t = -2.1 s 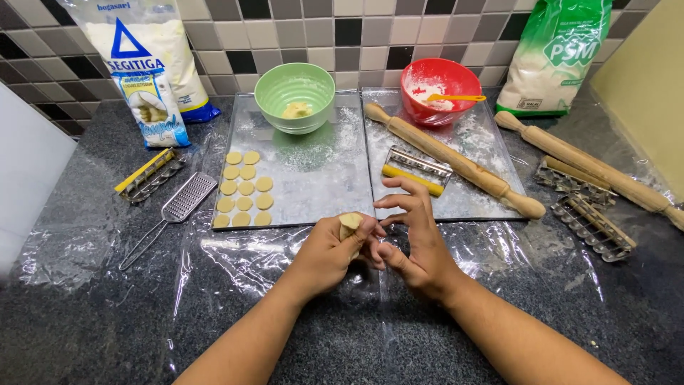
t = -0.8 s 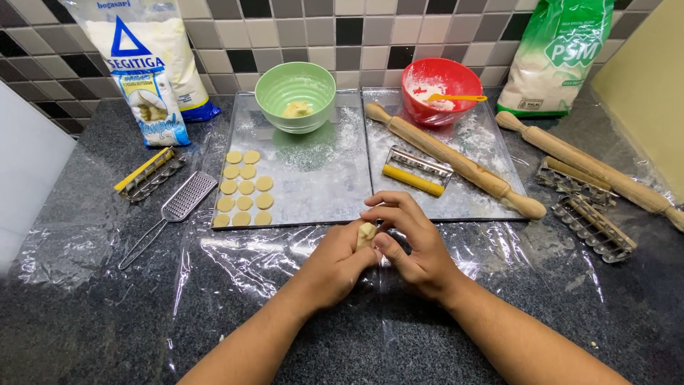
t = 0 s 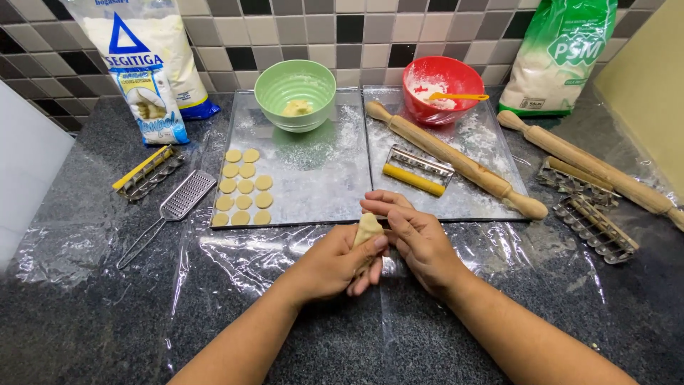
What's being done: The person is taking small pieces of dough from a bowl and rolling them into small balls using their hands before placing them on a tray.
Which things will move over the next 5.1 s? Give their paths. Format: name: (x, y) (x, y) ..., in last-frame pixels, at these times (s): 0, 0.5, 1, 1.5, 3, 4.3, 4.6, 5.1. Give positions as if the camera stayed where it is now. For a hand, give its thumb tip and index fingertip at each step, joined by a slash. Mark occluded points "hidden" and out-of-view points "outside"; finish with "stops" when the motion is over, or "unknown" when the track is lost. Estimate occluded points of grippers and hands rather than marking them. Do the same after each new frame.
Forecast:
pale yellow dough piece: (368, 234) (368, 237) (375, 222) (380, 228) (381, 221) (374, 223) (374, 225) (363, 232)
left hand: (389, 236)/(378, 274) (400, 267)/(377, 259) (384, 235)/(385, 252) (378, 232)/(388, 251) (387, 245)/(399, 245) (363, 221)/(368, 216) (364, 221)/(370, 208) (366, 227)/(366, 219)
right hand: (391, 210)/(366, 206) (370, 242)/(365, 227) (382, 216)/(375, 202) (380, 211)/(372, 249) (378, 213)/(378, 234) (371, 225)/(368, 212) stops

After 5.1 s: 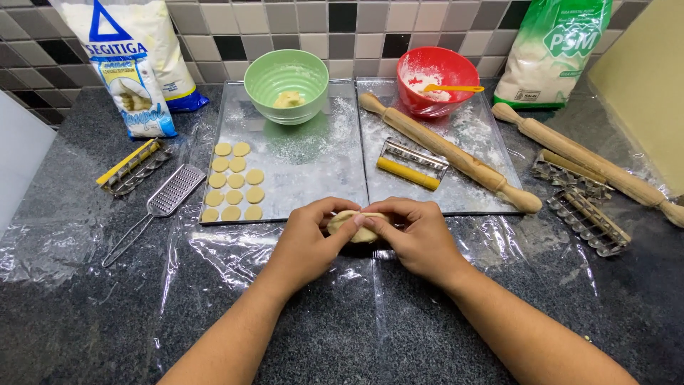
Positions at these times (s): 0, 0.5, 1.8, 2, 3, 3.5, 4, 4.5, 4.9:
pale yellow dough piece: (357, 226) (359, 217) (360, 211) (362, 209) (358, 224) (352, 239) (351, 235) (350, 230) (350, 242)
left hand: (360, 220)/(360, 212) (365, 219)/(354, 197) (363, 228)/(360, 222) (365, 221)/(364, 220) (358, 222)/(354, 219) (353, 212)/(368, 252) (370, 251)/(361, 229) (350, 249)/(349, 227) (351, 254)/(348, 249)
right hand: (364, 218)/(360, 209) (370, 218)/(372, 205) (361, 232)/(364, 201) (367, 222)/(368, 204) (363, 225)/(359, 210) (363, 237)/(360, 210) (367, 238)/(356, 216) (363, 232)/(360, 217) (355, 249)/(347, 230)

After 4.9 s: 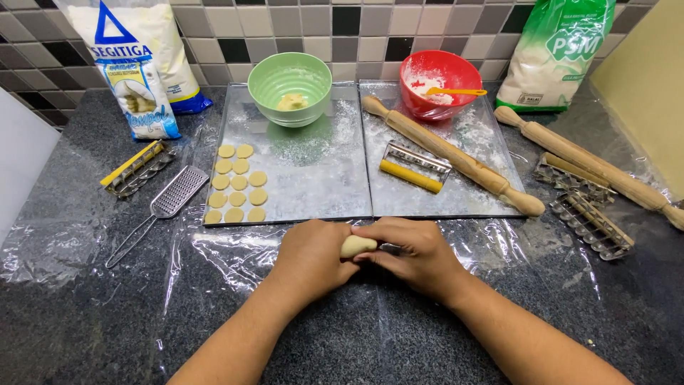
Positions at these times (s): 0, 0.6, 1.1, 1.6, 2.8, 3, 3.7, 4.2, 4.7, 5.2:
pale yellow dough piece: (354, 246) (351, 240) (351, 234) (358, 225) (355, 242) (354, 240) (379, 239) (417, 226) (419, 232) (391, 236)
left hand: (355, 258)/(351, 253) (345, 254)/(355, 244) (358, 252)/(363, 221) (369, 236)/(365, 189) (384, 243)/(358, 264) (392, 242)/(370, 260) (368, 226)/(381, 226) (359, 219)/(389, 224) (367, 227)/(381, 227) (400, 251)/(395, 222)
right hand: (358, 253)/(351, 235) (361, 246)/(358, 236) (363, 243)/(366, 230) (375, 225)/(376, 214) (395, 226)/(373, 207) (365, 302)/(360, 209) (354, 267)/(360, 208) (395, 212)/(386, 215) (387, 205)/(408, 252) (414, 204)/(363, 217)

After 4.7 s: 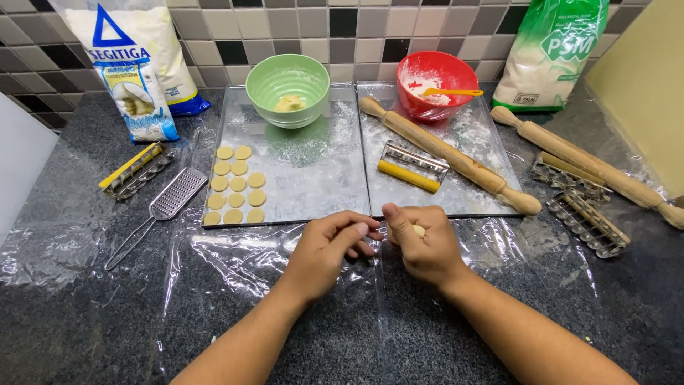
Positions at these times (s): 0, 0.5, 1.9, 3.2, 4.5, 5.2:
pale yellow dough piece: (417, 231) (389, 235) (378, 231) (374, 237) (367, 219) (363, 226)
left hand: (365, 226)/(379, 226) (397, 250)/(392, 221) (388, 241)/(391, 227) (377, 233)/(385, 215) (370, 214)/(376, 205) (372, 218)/(380, 213)
right hand: (385, 204)/(406, 251) (412, 203)/(361, 217) (399, 218)/(355, 196) (377, 218)/(353, 195) (377, 223)/(369, 185) (393, 220)/(376, 176)

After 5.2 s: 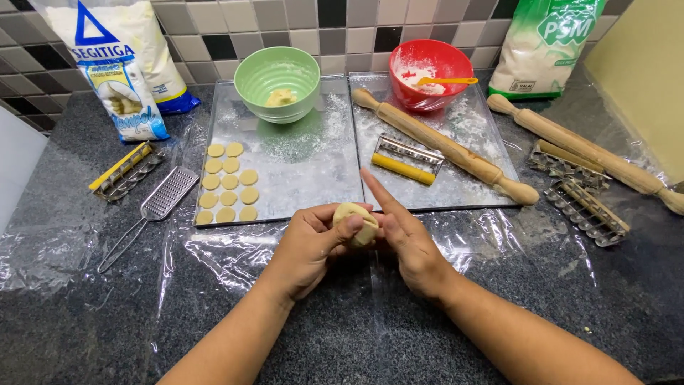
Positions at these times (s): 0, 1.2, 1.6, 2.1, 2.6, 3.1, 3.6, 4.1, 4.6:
left hand: (364, 214)/(373, 208) (359, 210)/(367, 205) (372, 221)/(373, 212) (358, 216)/(359, 208) (357, 219)/(361, 214) (358, 209)/(362, 216) (357, 217)/(359, 214) (357, 224)/(354, 214) (357, 225)/(358, 206)
right hand: (385, 215)/(367, 171) (368, 208)/(364, 202) (368, 207)/(364, 203) (368, 212)/(354, 217) (358, 220)/(352, 200) (357, 225)/(354, 199) (363, 214)/(357, 197) (359, 211)/(350, 199) (361, 216)/(357, 195)

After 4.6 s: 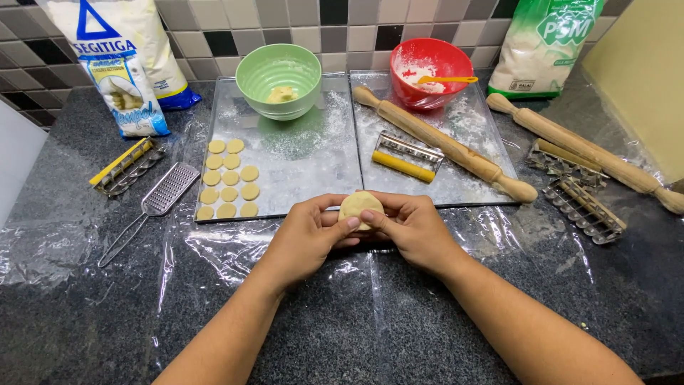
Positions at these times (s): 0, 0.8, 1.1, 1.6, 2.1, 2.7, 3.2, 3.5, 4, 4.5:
pale yellow dough piece: (361, 210) (356, 214) (355, 216) (357, 201) (356, 204) (357, 214) (362, 218) (356, 210) (377, 302) (380, 299)
left hand: (359, 221)/(359, 202) (354, 226)/(354, 210) (354, 220)/(356, 212) (348, 197)/(360, 198) (352, 209)/(355, 201) (362, 219)/(356, 217) (373, 224)/(370, 211) (364, 213)/(364, 201) (390, 285)/(374, 294) (433, 302)/(423, 247)
right hand: (362, 212)/(358, 191) (365, 209)/(353, 189) (360, 219)/(352, 196) (354, 222)/(360, 201) (368, 208)/(367, 204) (375, 194)/(368, 210) (368, 201)/(363, 202) (354, 226)/(355, 180) (396, 197)/(374, 181) (431, 180)/(395, 179)

